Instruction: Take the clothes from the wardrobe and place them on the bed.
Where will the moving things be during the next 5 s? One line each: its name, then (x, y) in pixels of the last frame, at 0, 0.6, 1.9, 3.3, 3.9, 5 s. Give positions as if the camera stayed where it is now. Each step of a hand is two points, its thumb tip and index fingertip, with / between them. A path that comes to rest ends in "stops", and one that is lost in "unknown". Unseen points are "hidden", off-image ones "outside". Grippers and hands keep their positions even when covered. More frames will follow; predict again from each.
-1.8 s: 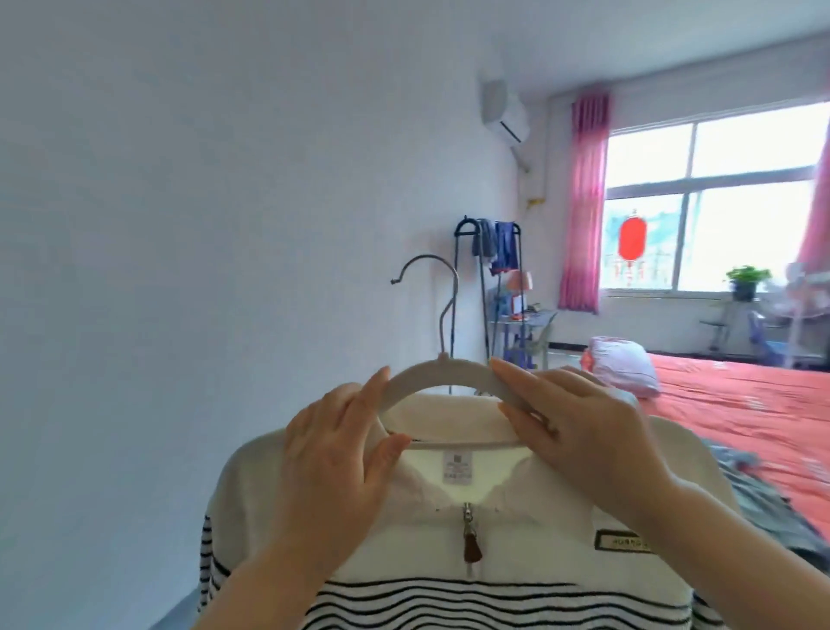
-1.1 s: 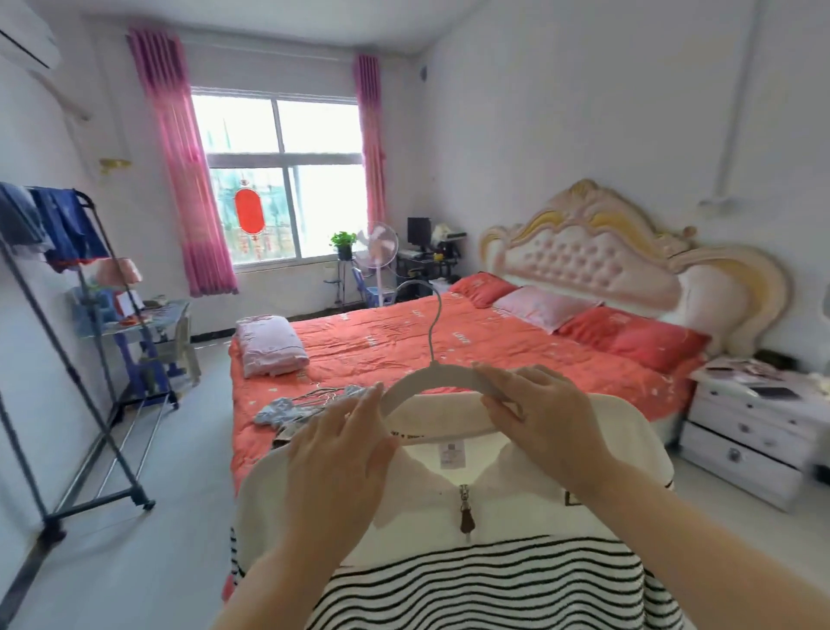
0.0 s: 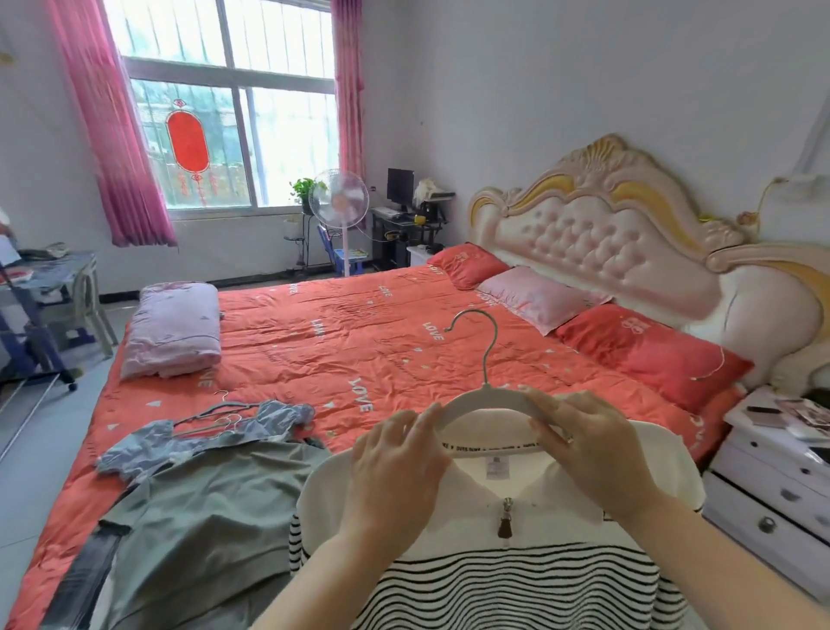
cream and black striped sweater on hanger: (499, 556) (443, 475) (339, 504) stops
left hand: (444, 440)/(438, 383) (407, 359)/(402, 336) (308, 368)/(290, 351) unknown
right hand: (534, 416)/(526, 384) (449, 336)/(444, 326) (335, 363)/(324, 352) unknown

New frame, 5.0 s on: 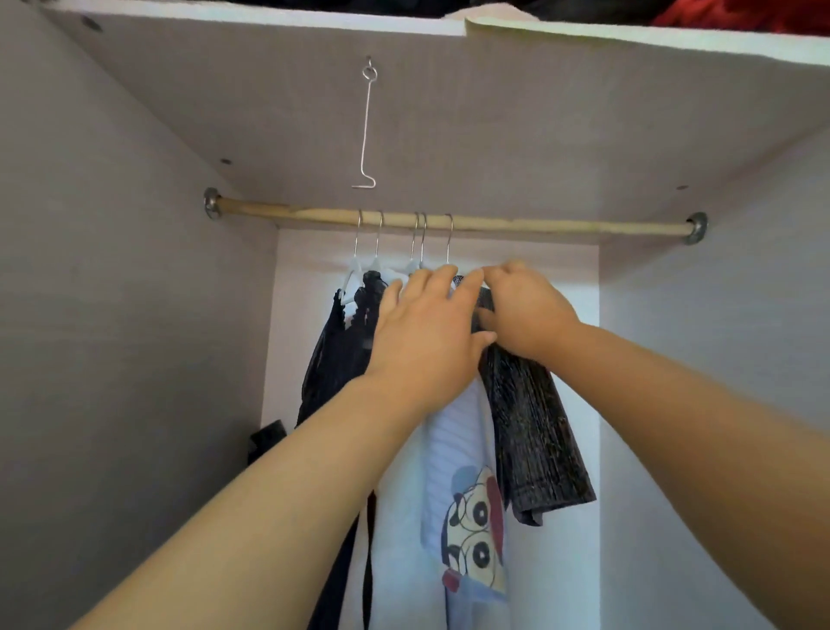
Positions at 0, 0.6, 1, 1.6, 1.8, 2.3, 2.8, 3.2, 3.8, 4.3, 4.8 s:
dark gray glittery dress on hanger: (529, 422) (523, 387) (573, 443) outside hidden hidden hidden hidden hidden hidden hidden
left hand: (496, 320)/(480, 252) (457, 345)/(448, 307) (460, 355)/(447, 312) outside/(601, 510) outside/(747, 620) unknown
right hand: (476, 306)/(476, 273) (537, 296)/(521, 280) (635, 364)/(611, 324) outside unknown

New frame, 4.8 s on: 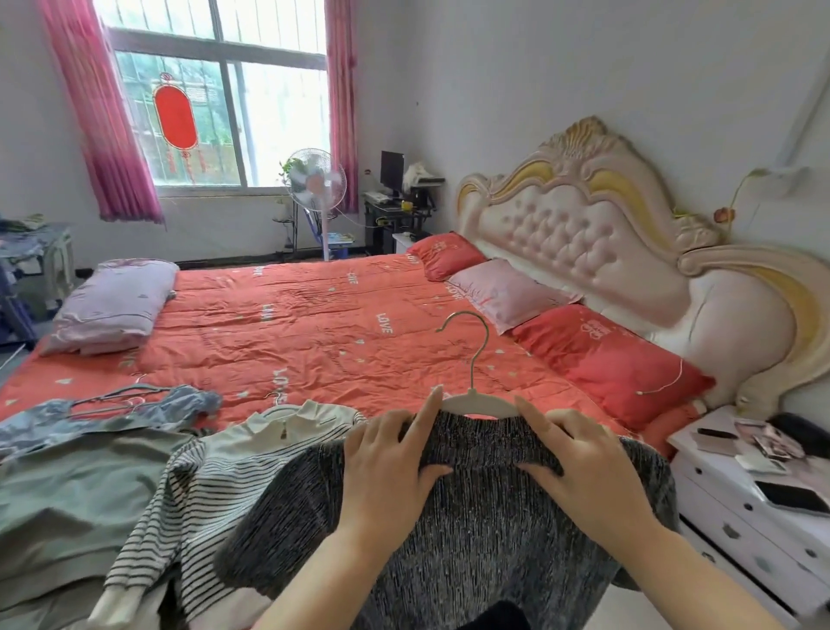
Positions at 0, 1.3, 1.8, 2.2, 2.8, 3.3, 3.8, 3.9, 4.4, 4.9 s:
dark gray glittery dress on hanger: (467, 546) (424, 373) (403, 371) (403, 371) hidden hidden hidden hidden hidden hidden
left hand: (449, 472)/(432, 385) (402, 347)/(390, 328) (386, 343)/(373, 330) (280, 358)/(250, 344) unknown
right hand: (518, 474)/(521, 384) (428, 353)/(427, 335) (412, 346)/(405, 332) (317, 352)/(296, 336) unknown

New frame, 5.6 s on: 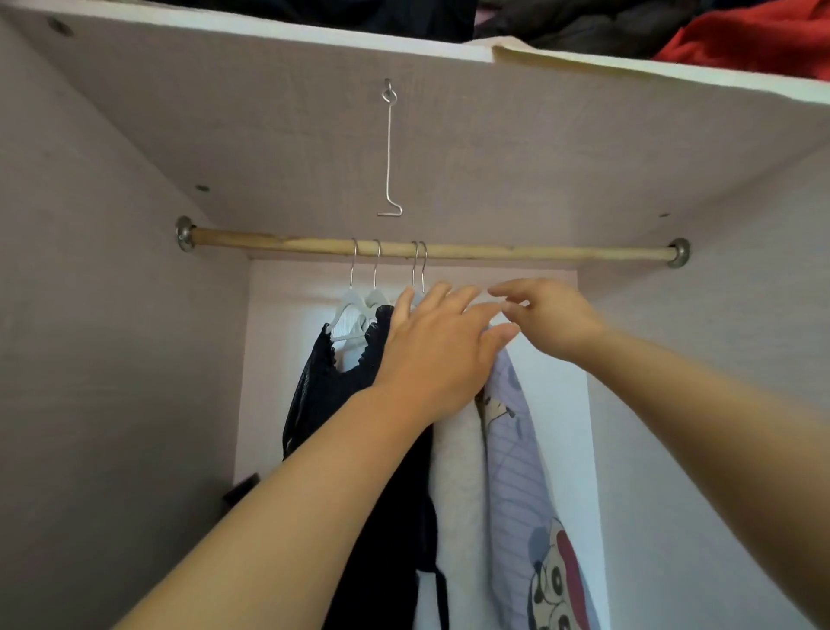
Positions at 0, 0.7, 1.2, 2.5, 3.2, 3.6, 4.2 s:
white collared shirt on hanger: hidden (516, 453) (517, 469) outside hidden hidden hidden
left hand: (513, 317)/(504, 300) (459, 344)/(445, 341) (464, 354)/(443, 344) (789, 529)/(726, 410) unknown
right hand: (501, 300)/(486, 286) (491, 325)/(463, 301) (469, 336)/(456, 306) outside unknown

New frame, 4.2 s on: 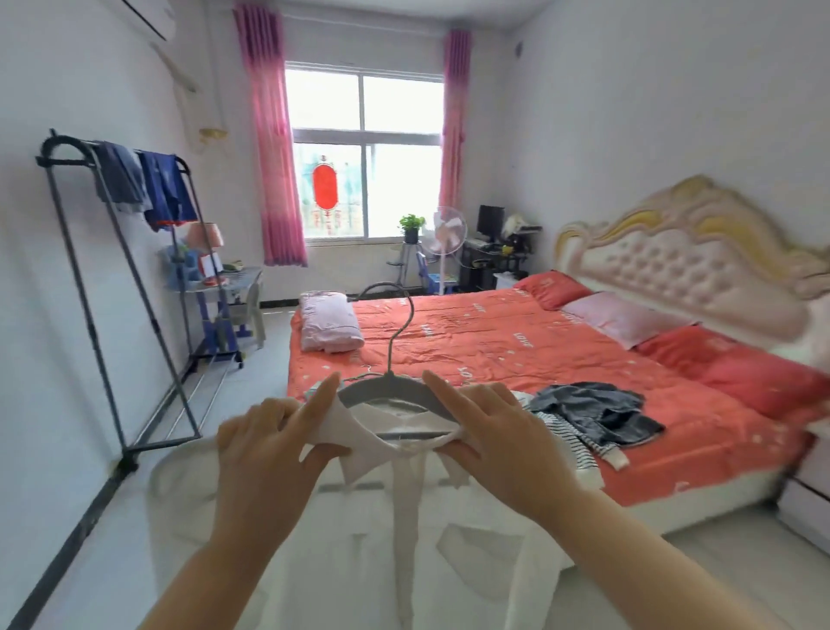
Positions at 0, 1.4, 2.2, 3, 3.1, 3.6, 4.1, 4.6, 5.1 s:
white collared shirt on hanger: (396, 546) (565, 365) (523, 356) (501, 359) (501, 359) hidden hidden hidden hidden
left hand: (339, 438)/(328, 372) (549, 351)/(543, 320) (494, 338)/(481, 321) (459, 347)/(443, 336) (448, 350)/(430, 339) (428, 509)/(390, 506) unknown
right hand: (436, 441)/(428, 367) (583, 354)/(574, 313) (521, 343)/(515, 327) (481, 350)/(467, 342) (468, 350)/(453, 343) (419, 448)/(384, 438) outside unknown

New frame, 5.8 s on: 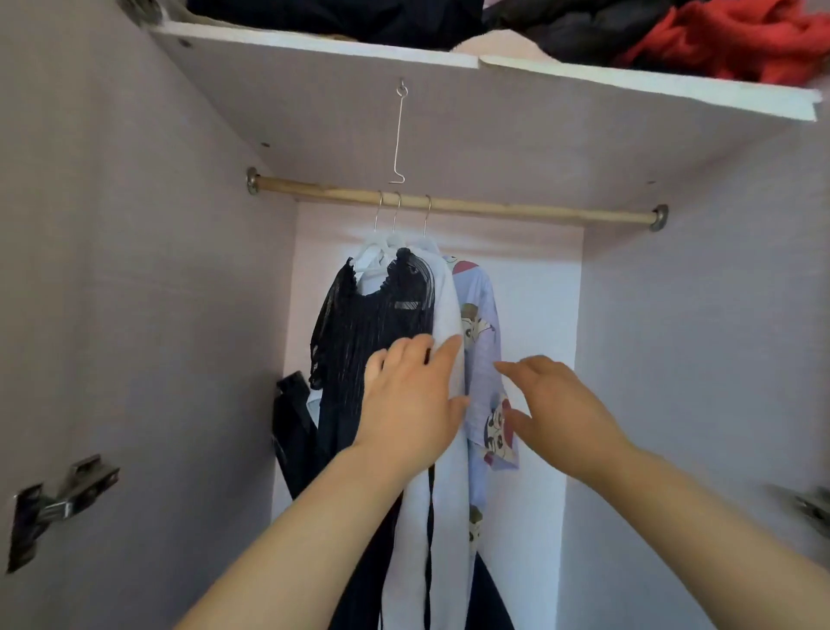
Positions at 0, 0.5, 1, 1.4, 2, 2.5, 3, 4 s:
lavender cartoon-print nightshirt on hanger: (482, 377) (492, 383) (485, 366) (491, 363) (549, 412) outside hidden hidden
left hand: (467, 381)/(455, 317) (461, 282)/(458, 257) (411, 298)/(415, 282) (413, 303)/(417, 284) (460, 310)/(465, 287) outside unknown
right hand: (500, 397)/(490, 347) (457, 261)/(451, 232) (432, 265)/(439, 232) (462, 252)/(448, 228) (579, 298)/(569, 273) outside unknown

